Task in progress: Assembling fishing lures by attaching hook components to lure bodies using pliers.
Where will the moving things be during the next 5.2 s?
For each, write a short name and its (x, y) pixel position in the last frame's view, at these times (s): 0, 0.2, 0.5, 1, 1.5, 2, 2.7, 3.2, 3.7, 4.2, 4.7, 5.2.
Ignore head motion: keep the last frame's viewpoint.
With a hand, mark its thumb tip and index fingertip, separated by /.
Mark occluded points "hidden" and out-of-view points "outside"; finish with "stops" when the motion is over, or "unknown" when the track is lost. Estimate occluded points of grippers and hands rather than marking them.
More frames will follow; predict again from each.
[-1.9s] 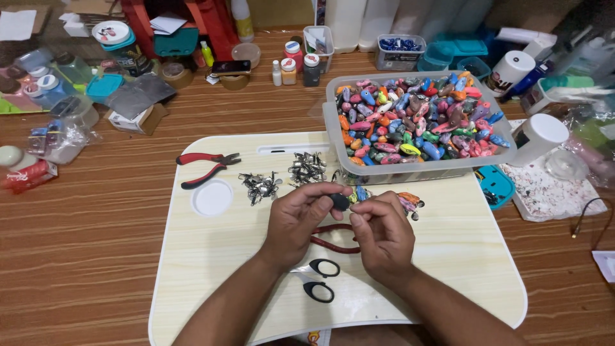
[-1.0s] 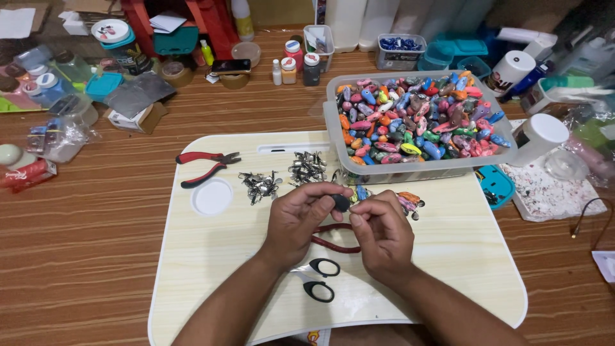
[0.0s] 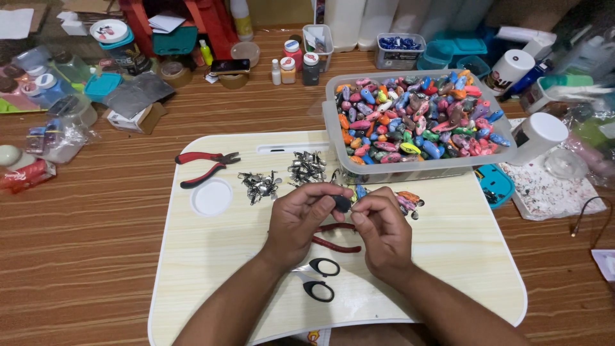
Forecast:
black fishing lure with hook: (340, 204) (342, 205) (341, 205) (341, 206) (344, 210) (335, 196) (326, 195) (337, 196) (328, 198) (335, 202) (335, 202) (336, 208)
left hand: (330, 199)/(340, 189) (331, 200)/(341, 192) (330, 199)/(338, 190) (332, 200)/(341, 192) (337, 211)/(342, 201) (328, 197)/(331, 183) (333, 207)/(317, 188) (346, 201)/(337, 188) (335, 195)/(338, 190) (340, 206)/(341, 191) (343, 203)/(342, 193) (347, 208)/(346, 201)
right hand: (357, 213)/(353, 210) (358, 212)/(354, 211) (355, 212)/(352, 211) (357, 213)/(353, 211) (354, 221)/(353, 214) (345, 217)/(345, 203) (336, 221)/(338, 214) (353, 203)/(350, 190) (389, 175)/(402, 160) (346, 198)/(343, 184) (355, 202)/(353, 199) (354, 207)/(355, 207)

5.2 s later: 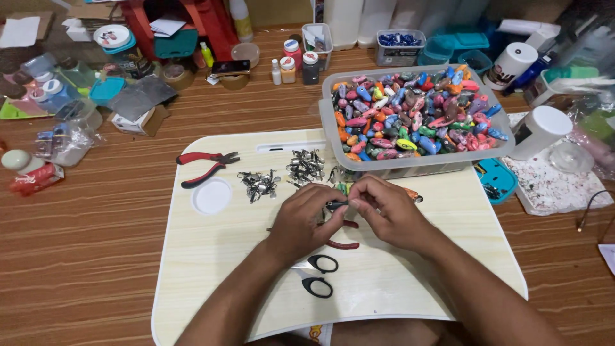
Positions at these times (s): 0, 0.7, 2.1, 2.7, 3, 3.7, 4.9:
black fishing lure with hook: (334, 205) (336, 207) (335, 207) (337, 212) (338, 213) (338, 207) (357, 197)
right hand: (352, 203)/(353, 203) (356, 205)/(359, 204) (354, 206)/(356, 204) (360, 206)/(364, 209) (364, 206)/(366, 211) (366, 205)/(359, 191) (363, 200)/(359, 189)

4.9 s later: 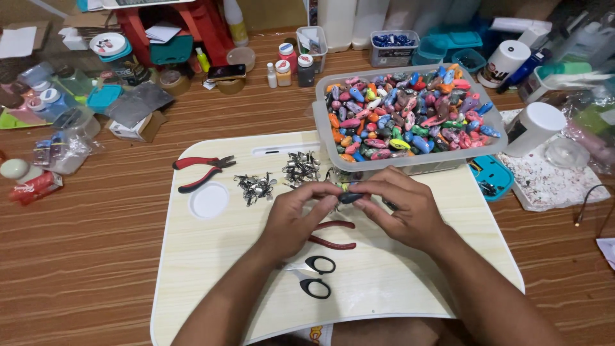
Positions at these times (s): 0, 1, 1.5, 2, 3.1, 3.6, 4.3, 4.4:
black fishing lure with hook: (349, 197) (350, 196) (348, 207) (347, 206) (345, 206) (334, 201) (330, 196) (326, 191)
left hand: (333, 203)/(340, 195) (342, 208)/(341, 199) (347, 209)/(348, 196) (344, 205)/(345, 199) (339, 202)/(338, 199) (341, 207)/(331, 195) (334, 200)/(317, 199) (328, 195)/(311, 195)
right hand: (355, 199)/(350, 188) (365, 193)/(362, 189) (356, 201)/(353, 196) (360, 199)/(355, 196) (360, 194)/(355, 191) (360, 190)/(355, 188) (408, 199)/(403, 194) (401, 190)/(402, 184)

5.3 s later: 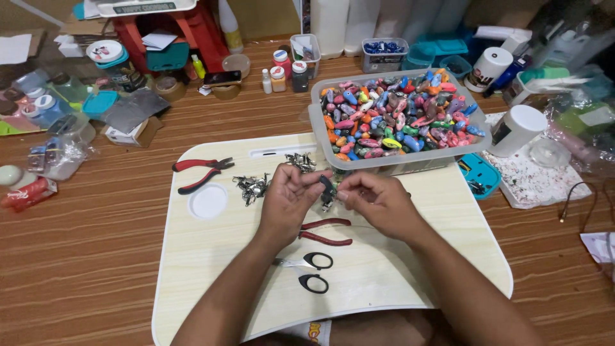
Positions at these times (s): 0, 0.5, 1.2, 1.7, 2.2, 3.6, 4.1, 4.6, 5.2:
black fishing lure with hook: (326, 189) (336, 199) (334, 198) (336, 194) (337, 194) (340, 193) (341, 196) stops
left hand: (319, 186)/(297, 182) (328, 194)/(338, 185) (329, 195)/(330, 196) (334, 199)/(340, 185) (337, 200)/(341, 184) (332, 196)/(336, 180) (332, 196)/(338, 181) (337, 203)/(338, 185) (340, 208)/(337, 190)
right hand: (342, 197)/(338, 190) (348, 197)/(343, 194) (346, 205)/(343, 192) (348, 200)/(346, 187) (350, 200)/(350, 185) (346, 206)/(353, 198) (347, 207)/(356, 198) (350, 207)/(356, 195) (342, 212)/(348, 185)

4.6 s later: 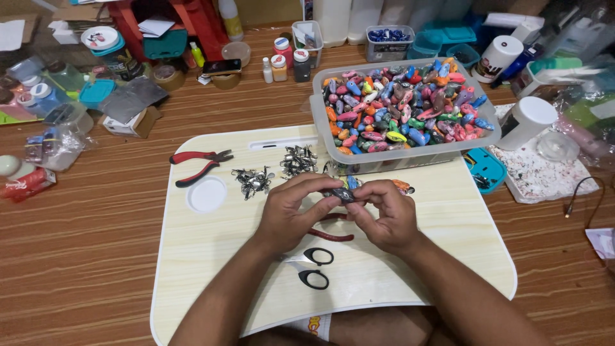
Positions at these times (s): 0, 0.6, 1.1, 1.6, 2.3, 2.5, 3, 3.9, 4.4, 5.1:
black fishing lure with hook: (342, 194) (341, 196) (334, 192) (341, 193) (322, 178) (323, 187) (317, 186) (321, 201) (326, 205) (355, 240)
red-handled long-nose pliers: (319, 227) (319, 227) (319, 227) (319, 227) (312, 229) (312, 232) (323, 217) (357, 210) (362, 209) (377, 226)
left hand: (337, 201)/(338, 183) (340, 206)/(337, 188) (339, 199)/(334, 185) (338, 198)/(334, 182) (312, 182)/(317, 164) (335, 207)/(321, 171) (328, 199)/(319, 166) (331, 214)/(329, 191) (334, 219)/(335, 196) (360, 259)/(369, 239)
right hand: (350, 205)/(357, 192) (342, 210)/(349, 181) (344, 203)/(342, 190) (343, 200)/(347, 183) (325, 235)/(323, 214) (325, 244)/(326, 219) (340, 232)/(335, 211) (359, 215)/(345, 205) (362, 211)/(348, 203) (367, 238)/(383, 233)

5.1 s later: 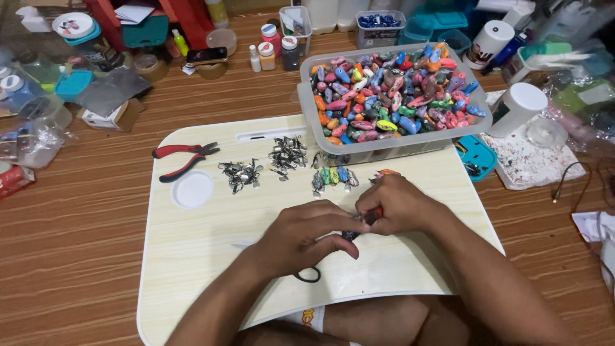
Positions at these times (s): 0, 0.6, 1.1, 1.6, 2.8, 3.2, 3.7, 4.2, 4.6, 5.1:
black fishing lure with hook: (350, 232) (335, 209) (315, 183) (316, 186) (334, 198) (335, 199) (324, 186) (335, 188) (337, 194) (338, 195)
red-handled long-nose pliers: (371, 216) (364, 200) (357, 197) (324, 224) (333, 227) stops
left hand: (355, 250)/(363, 230) (342, 221)/(346, 198) (326, 193)/(324, 169) (329, 196)/(326, 174) (344, 210)/(343, 181) (341, 210)/(342, 185) (320, 190)/(327, 174) (332, 197)/(337, 178) (336, 202)/(339, 185) (335, 202)/(338, 185)
right hand: (361, 228)/(377, 223) (361, 206)/(365, 200) (366, 209)/(367, 196) (333, 237)/(330, 214) (343, 201)/(343, 197) (344, 201)/(344, 198) (334, 191)/(334, 177) (349, 200)/(351, 180) (349, 203)/(351, 187) (350, 203)/(351, 189)

